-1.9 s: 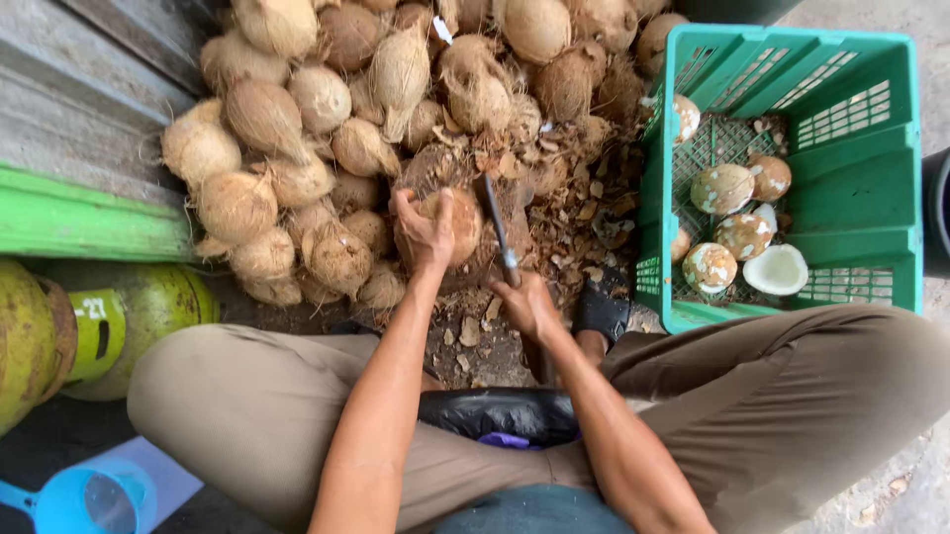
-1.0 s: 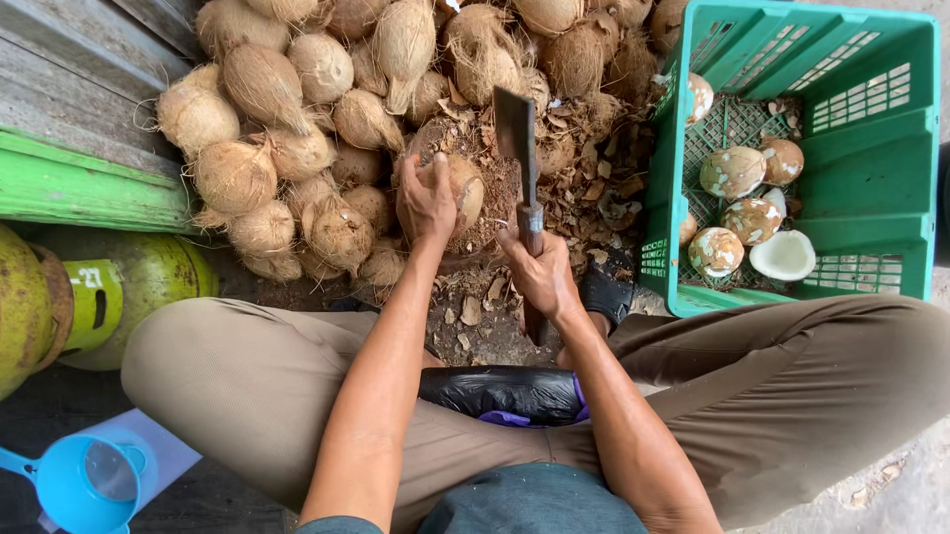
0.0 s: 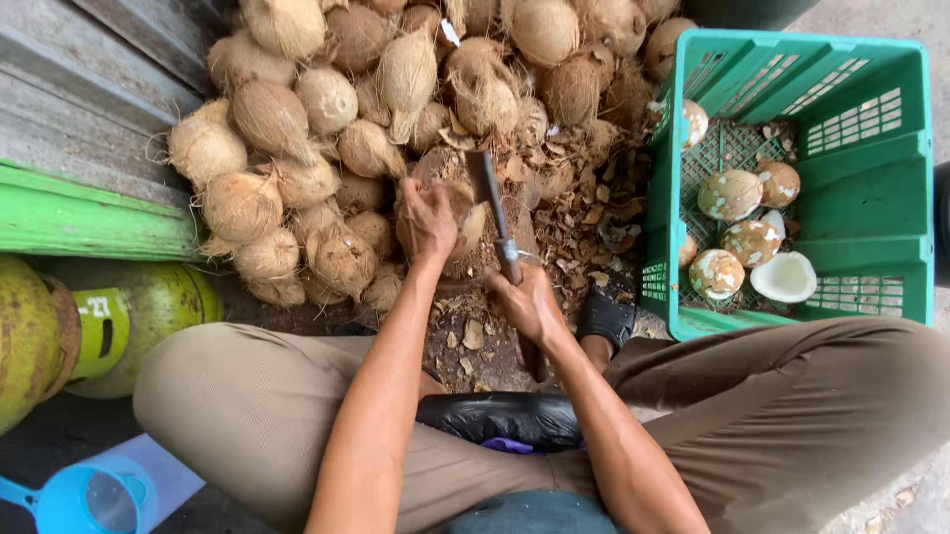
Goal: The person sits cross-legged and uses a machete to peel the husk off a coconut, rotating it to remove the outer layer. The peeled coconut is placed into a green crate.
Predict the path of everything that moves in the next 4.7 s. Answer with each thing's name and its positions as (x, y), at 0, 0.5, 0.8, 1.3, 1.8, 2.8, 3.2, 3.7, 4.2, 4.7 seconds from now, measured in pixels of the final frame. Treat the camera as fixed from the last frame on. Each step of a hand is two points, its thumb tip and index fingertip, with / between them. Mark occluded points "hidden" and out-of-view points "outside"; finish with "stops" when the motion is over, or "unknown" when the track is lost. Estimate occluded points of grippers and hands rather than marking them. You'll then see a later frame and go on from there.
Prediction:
machete: (506, 249) (527, 245) (538, 224) (535, 245) (505, 256) (504, 256) (518, 258) (530, 235) (522, 251) (521, 242)
round brown coconut: (445, 220) (450, 219) (445, 215) (444, 221) (444, 226) (447, 226) (441, 234) (443, 234) (448, 241) (447, 233)
left hand: (433, 177)/(424, 177) (451, 190)/(427, 184) (440, 186)/(418, 190) (443, 178)/(420, 189) (439, 179)/(418, 189) (449, 200)/(430, 200) (434, 196)/(410, 196) (436, 206)/(417, 210) stops
right hand: (490, 261)/(499, 285) (505, 270)/(509, 282) (511, 261)/(519, 281) (503, 259)/(506, 282) (493, 276)/(495, 291) (493, 287)/(498, 304) (506, 291)/(517, 303) (506, 263)/(510, 284) (499, 267)/(502, 285) (499, 263)/(511, 282)

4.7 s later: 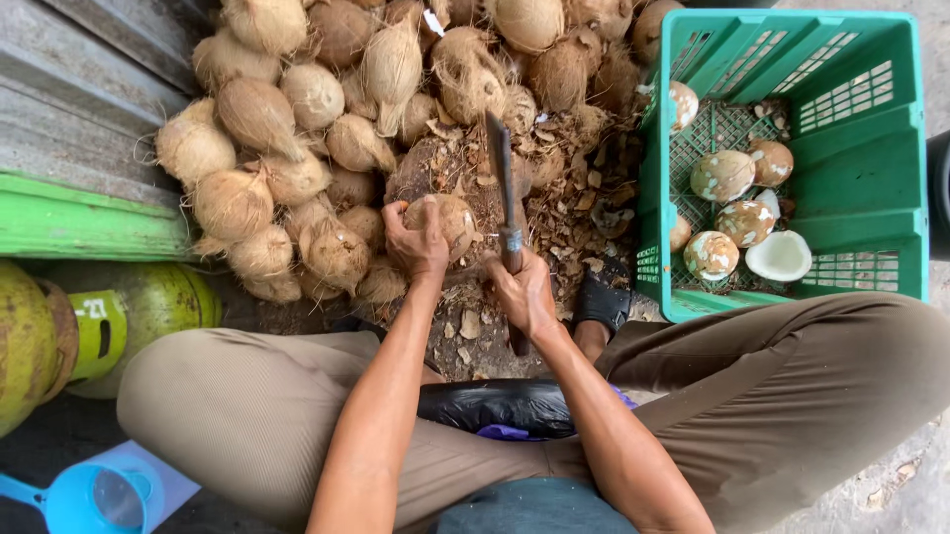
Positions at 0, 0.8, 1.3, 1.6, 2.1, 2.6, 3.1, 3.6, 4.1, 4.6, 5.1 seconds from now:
machete: (511, 234) (499, 248) (523, 226) (505, 250) (502, 235) (489, 250) (498, 259) (505, 214) (491, 251) (496, 247) (501, 232)
round brown coconut: (436, 228) (434, 225) (437, 220) (434, 231) (429, 214) (430, 224) (433, 236) (435, 204) (431, 228) (429, 219) (428, 210)
left hand: (428, 198)/(409, 206) (422, 182)/(415, 201) (426, 190)/(417, 198) (427, 185)/(414, 197) (419, 186)/(403, 185) (424, 194)/(412, 201) (427, 190)/(416, 200) (427, 192)/(417, 201) (424, 191)/(413, 202) (414, 201)/(404, 211) (418, 190)/(421, 194)
right hand: (490, 257)/(503, 276) (485, 270)/(489, 283) (492, 261)/(506, 288) (492, 267)/(496, 283) (489, 275)/(492, 286) (478, 274)/(492, 294) (481, 264)/(498, 289) (489, 257)/(496, 278) (486, 273)/(496, 286) (492, 287)/(498, 298) (482, 264)/(492, 285)

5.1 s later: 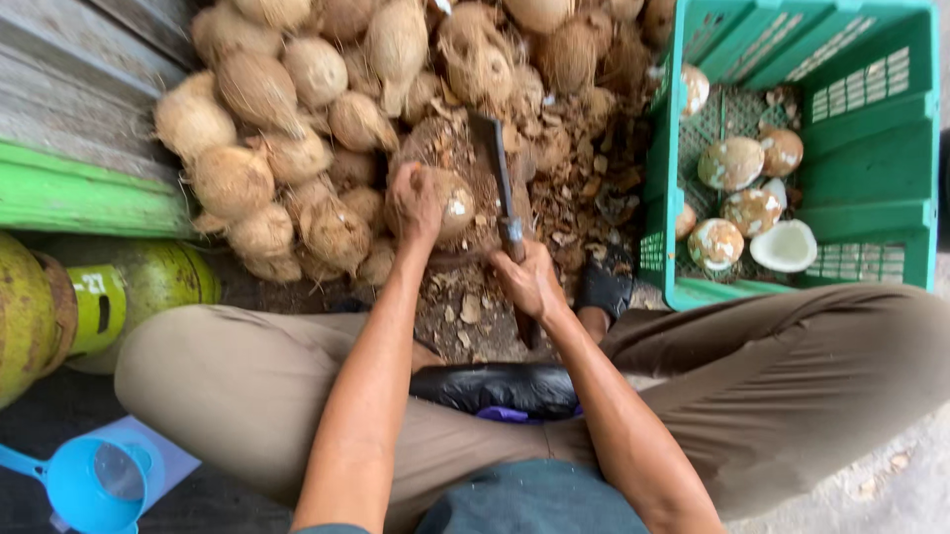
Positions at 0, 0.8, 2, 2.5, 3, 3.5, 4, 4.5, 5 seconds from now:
machete: (511, 228) (523, 234) (518, 227) (500, 249) (523, 231) (506, 245) (518, 242) stops
round brown coconut: (438, 203) (444, 216) (441, 206) (443, 216) (446, 213) (446, 216) (434, 223) (452, 219) (450, 224)
left hand: (428, 183)/(431, 188) (438, 189)/(431, 188) (430, 176)/(429, 185) (438, 177)/(432, 183) (439, 180)/(433, 188) (441, 184)/(432, 194) (435, 200)/(409, 180) (447, 199)/(428, 189) (444, 202)/(428, 200)

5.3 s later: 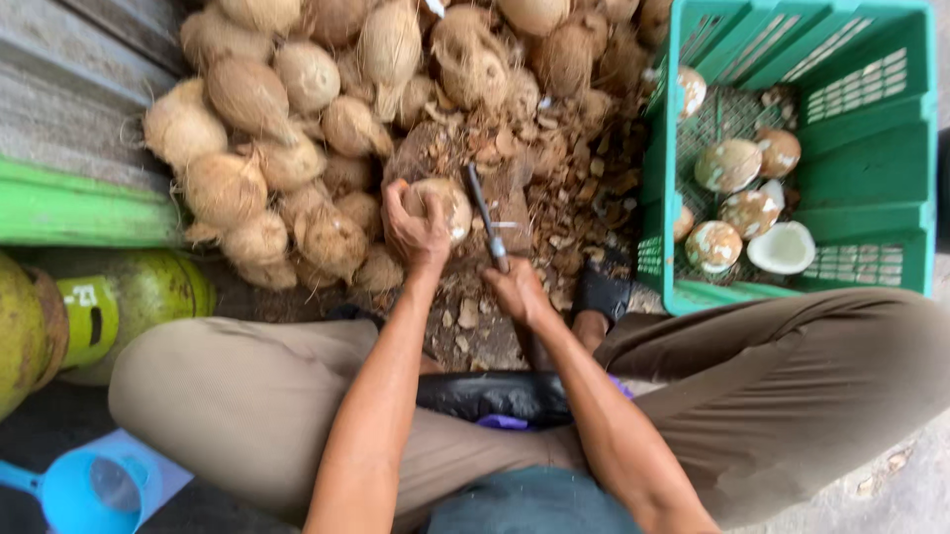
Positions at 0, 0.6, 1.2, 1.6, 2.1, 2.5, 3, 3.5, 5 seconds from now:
machete: (496, 248) (498, 243) (518, 226) (517, 237) (498, 246) (492, 246) (497, 223) (492, 244) (497, 243)
round brown coconut: (435, 212) (437, 203) (439, 206) (434, 216) (433, 215) (433, 210) (424, 195) (433, 213) (433, 214)
left hand: (433, 194)/(410, 192) (427, 168)/(423, 179) (427, 179)/(423, 192) (429, 183)/(423, 196) (415, 186)/(417, 194) (421, 175)/(414, 182) (431, 191)/(396, 166) (436, 205)/(407, 179) (422, 174)/(413, 181)

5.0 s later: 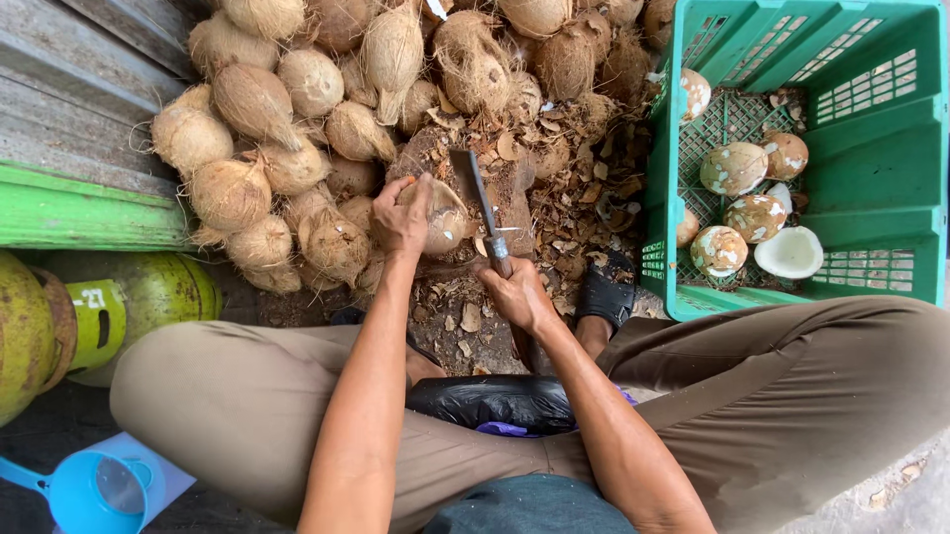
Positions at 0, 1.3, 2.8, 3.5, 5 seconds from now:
machete: (496, 248) (494, 249) (509, 239) (493, 255) (483, 265)
round brown coconut: (432, 218) (427, 219) (430, 224) (431, 226) (423, 238)
left hand: (421, 179)/(412, 186) (408, 166)/(412, 183) (420, 194)/(408, 184) (424, 207)/(409, 200) (415, 215)/(396, 207)

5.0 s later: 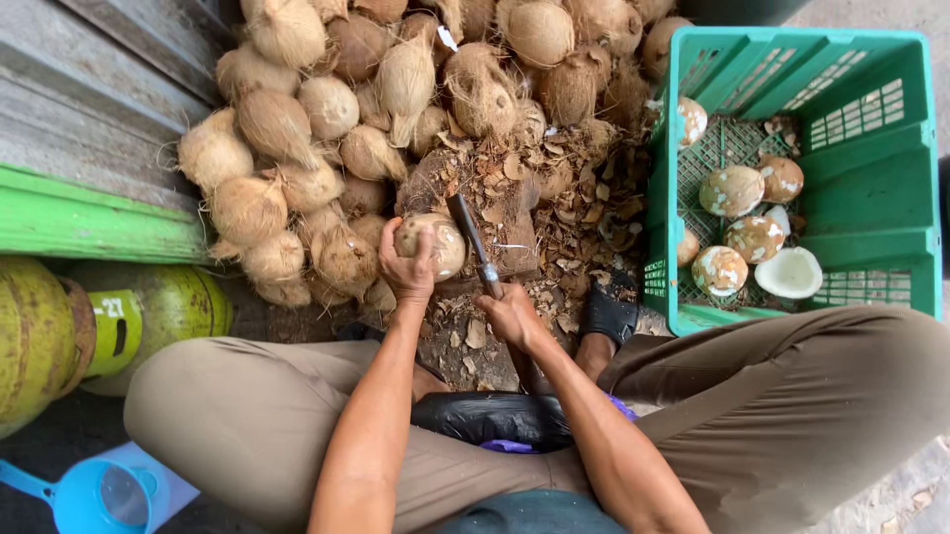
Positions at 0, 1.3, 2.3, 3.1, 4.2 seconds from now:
machete: (487, 273) (486, 259) (487, 253) (489, 250) (492, 264)
left hand: (421, 224)/(402, 217) (411, 200)/(416, 209) (415, 202)/(421, 212) (412, 206)/(419, 217) (423, 210)/(418, 213)
right hand: (476, 292)/(487, 303) (478, 280)/(491, 296) (479, 271)/(486, 288) (481, 279)/(478, 285) (480, 284)/(497, 300)

